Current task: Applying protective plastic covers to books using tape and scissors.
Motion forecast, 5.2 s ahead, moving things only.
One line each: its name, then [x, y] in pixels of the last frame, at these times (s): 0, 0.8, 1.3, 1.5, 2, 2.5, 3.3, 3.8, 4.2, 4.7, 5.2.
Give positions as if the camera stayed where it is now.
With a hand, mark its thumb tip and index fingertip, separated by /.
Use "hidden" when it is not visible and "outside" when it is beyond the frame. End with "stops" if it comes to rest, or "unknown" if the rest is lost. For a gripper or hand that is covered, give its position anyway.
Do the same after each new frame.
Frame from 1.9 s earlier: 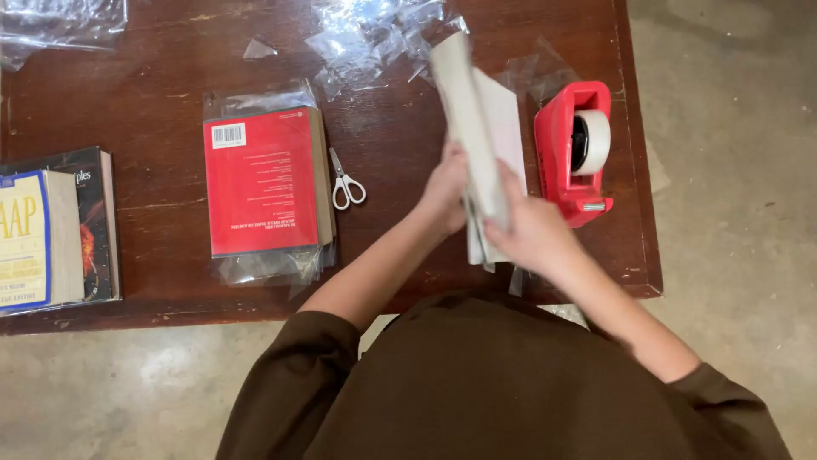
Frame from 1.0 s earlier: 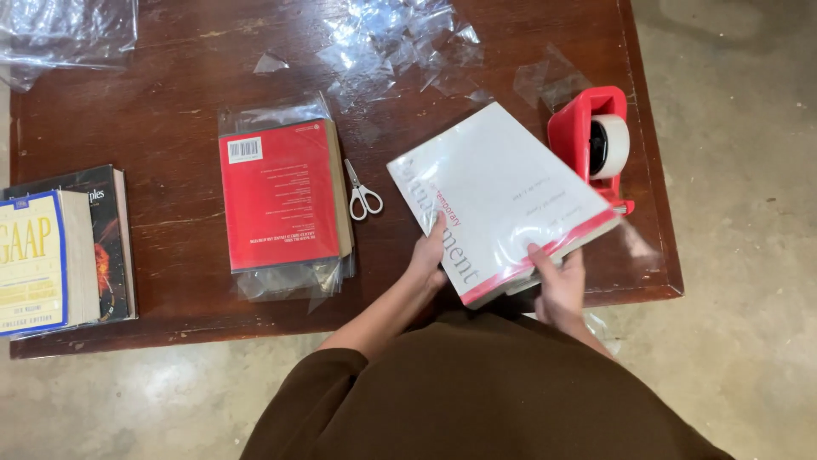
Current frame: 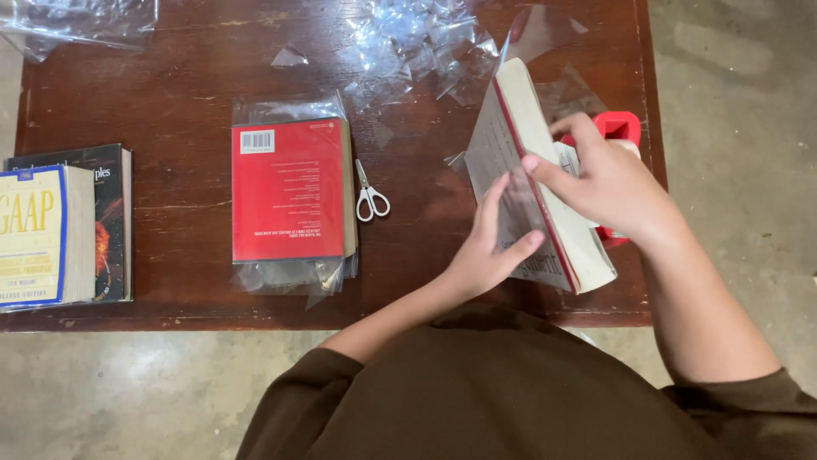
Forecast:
white and red Management textbook: [534, 181] [517, 173] [515, 168] [515, 169] [513, 169] [525, 170] [517, 188] [524, 194] [509, 188] [500, 196] [505, 189]
white-handled scissors: [368, 193] [368, 193] [368, 193] [368, 193] [368, 193] [368, 193] [385, 196] [494, 158] [592, 132] [570, 142] [576, 123]
left hand: [539, 237]/[507, 173] [542, 225]/[493, 121] [530, 223]/[487, 121] [530, 222]/[489, 123] [529, 223]/[489, 122] [509, 204]/[525, 170] [390, 206]/[380, 201] [430, 121]/[444, 122] [545, 150]/[462, 94] [518, 153]/[472, 95] [537, 205]/[542, 107]
right hand: [532, 161]/[556, 131] [556, 178]/[574, 181] [554, 174]/[559, 181] [546, 175]/[558, 184] [541, 182]/[550, 191] [521, 200]/[564, 104] [517, 206]/[504, 148] [549, 190]/[511, 172] [607, 202]/[540, 176] [549, 169]/[536, 170] [553, 161]/[582, 113]

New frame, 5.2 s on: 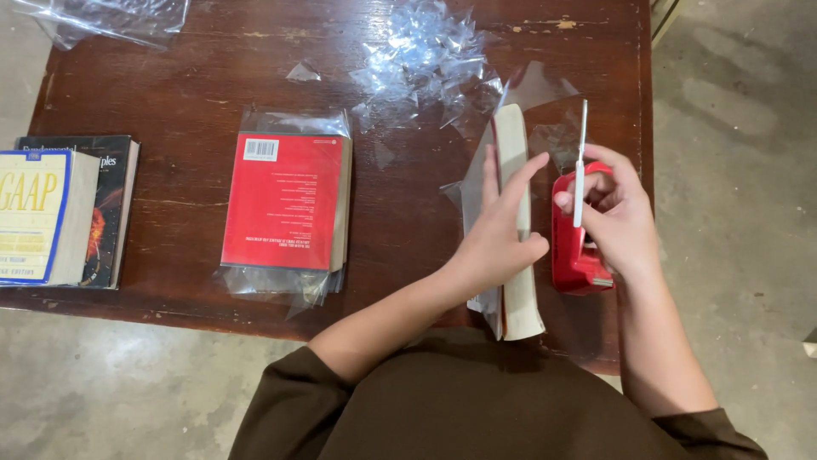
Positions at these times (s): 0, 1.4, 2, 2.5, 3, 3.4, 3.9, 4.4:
white and red Management textbook: [508, 220] [496, 209] [485, 209] [480, 210] [483, 213] [489, 218] stops
white-handled scissors: [581, 166] [579, 145] [624, 170] [617, 169] [622, 169] [595, 180] [610, 179] [633, 162]
left hand: [537, 239]/[549, 147] [510, 230]/[544, 157] [473, 235]/[542, 184] [471, 235]/[540, 183] [480, 238]/[546, 185] [490, 244]/[554, 187] [486, 244]/[552, 186] [486, 246]/[550, 192]
right hand: [556, 197]/[588, 155] [595, 174]/[583, 160] [640, 196]/[614, 162] [624, 193]/[606, 162] [648, 195]/[618, 160] [605, 215]/[598, 170] [618, 204]/[605, 169] [659, 183]/[622, 157]

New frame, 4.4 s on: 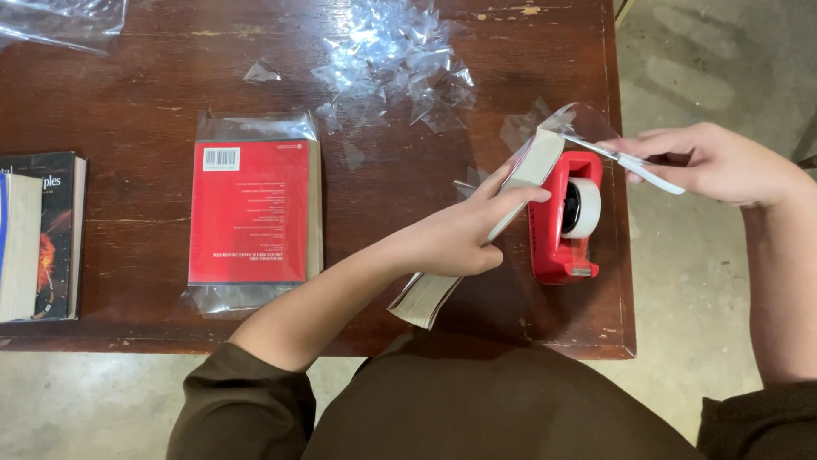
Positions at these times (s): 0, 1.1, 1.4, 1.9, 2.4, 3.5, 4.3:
white and red Management textbook: [479, 227] [480, 231] [487, 230] [465, 229] [452, 220] stops
white-handled scissors: [625, 161] [616, 154] [603, 168] [554, 220] [559, 227] [598, 237] [627, 218]
left hand: [480, 254]/[543, 196] [483, 260]/[547, 198] [481, 253]/[545, 192] [443, 236]/[508, 237] [474, 246]/[558, 220] [489, 224]/[598, 186] [498, 227]/[604, 199]
right hand: [648, 178]/[610, 152] [638, 167]/[596, 145] [599, 192]/[577, 160] [506, 250]/[520, 202] [490, 259]/[497, 215] [591, 257]/[578, 222] [620, 230]/[602, 217]

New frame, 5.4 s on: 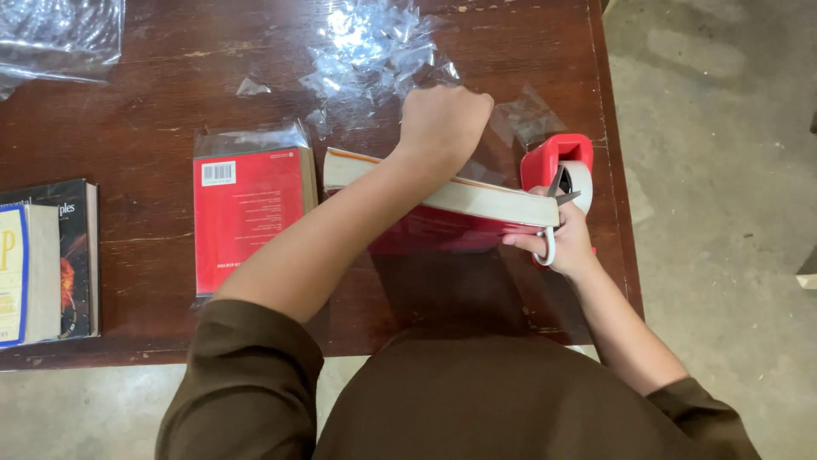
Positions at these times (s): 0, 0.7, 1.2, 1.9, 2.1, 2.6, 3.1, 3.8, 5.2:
white and red Management textbook: [440, 204] [418, 215] [445, 182] [492, 210] [481, 211] [482, 210] [482, 210] [483, 210] [471, 210]
white-handled scissors: [553, 215] [560, 270] [620, 214] [529, 239] [537, 237] [521, 138] [517, 147] [514, 150] [529, 133]
left hand: [474, 111]/[472, 119] [443, 212]/[439, 165] [306, 167]/[301, 154] [505, 215]/[484, 153] [501, 208]/[508, 145] [508, 215]/[511, 144] [512, 212]/[507, 136] [512, 211]/[505, 133] [491, 176]/[489, 60]
right hand: [502, 244]/[523, 203] [519, 260]/[556, 246] [590, 246]/[591, 208] [490, 268]/[509, 225] [506, 254]/[503, 226] [531, 166]/[527, 136] [527, 161]/[532, 150] [512, 157]/[516, 154] [530, 155]/[526, 146]

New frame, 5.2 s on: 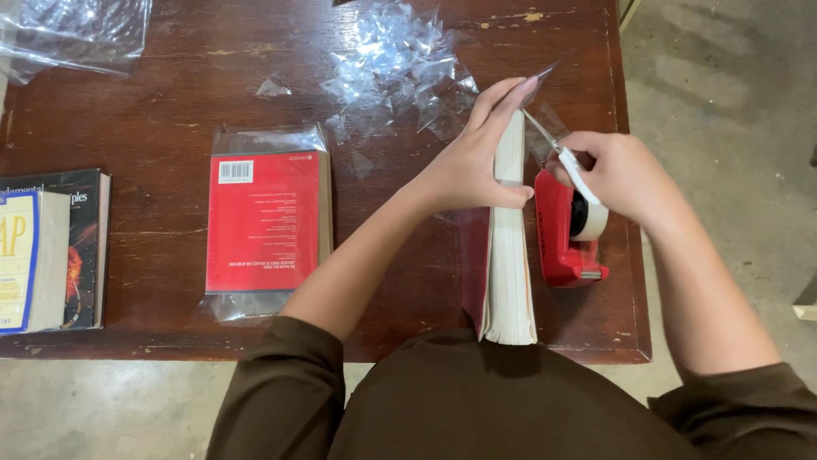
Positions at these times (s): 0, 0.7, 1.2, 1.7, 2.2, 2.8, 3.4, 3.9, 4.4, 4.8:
white and red Management textbook: [502, 227] [500, 235] [490, 238] [481, 234] [462, 221] [456, 235] stops
white-handled scissors: [562, 153] [585, 124] [580, 131] [530, 154] [559, 224] [592, 267] [581, 267] [614, 260] [611, 253] [627, 233]
left hand: [524, 195]/[533, 80] [526, 207]/[544, 84] [530, 196]/[547, 87] [482, 232]/[546, 181] [450, 214]/[506, 242] [495, 227]/[599, 195] [504, 227]/[601, 188] [510, 235]/[610, 191] [502, 237]/[607, 187] [504, 240]/[609, 188]
right hand: [561, 176]/[557, 166] [583, 149]/[561, 125] [572, 162]/[557, 134] [502, 191]/[510, 139] [501, 231]/[539, 191] [560, 277]/[570, 251] [561, 266]/[571, 257] [594, 278]/[593, 254] [600, 273]/[592, 245] [628, 252]/[604, 223]

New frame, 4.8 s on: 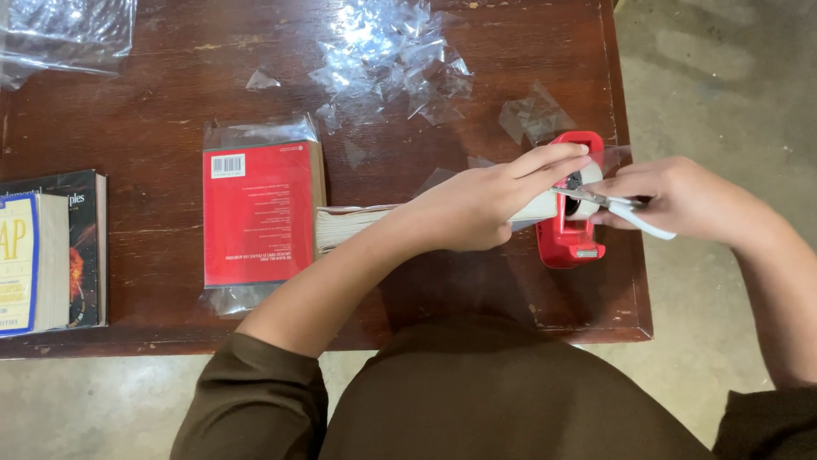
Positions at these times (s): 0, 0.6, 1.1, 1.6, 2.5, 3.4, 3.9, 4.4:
white and red Management textbook: [437, 220] [437, 223] [438, 218] [417, 184] [420, 219] [423, 225] [434, 230] [435, 241]
white-handled scissors: [613, 207] [596, 207] [554, 211] [507, 259] [503, 247] [518, 236] [519, 253] [519, 253]
left hand: [486, 219]/[584, 158] [484, 226]/[586, 156] [538, 247]/[510, 144] [379, 131]/[360, 97] [388, 281]/[379, 292] [402, 276]/[359, 250] [405, 281]/[374, 251] [402, 292]/[378, 263]
right hand: [615, 226]/[590, 197] [590, 231]/[573, 217] [512, 247]/[535, 197] [495, 248]/[494, 248] [479, 256]/[496, 238] [518, 247]/[520, 227] [480, 284]/[506, 250] [501, 264]/[502, 271]

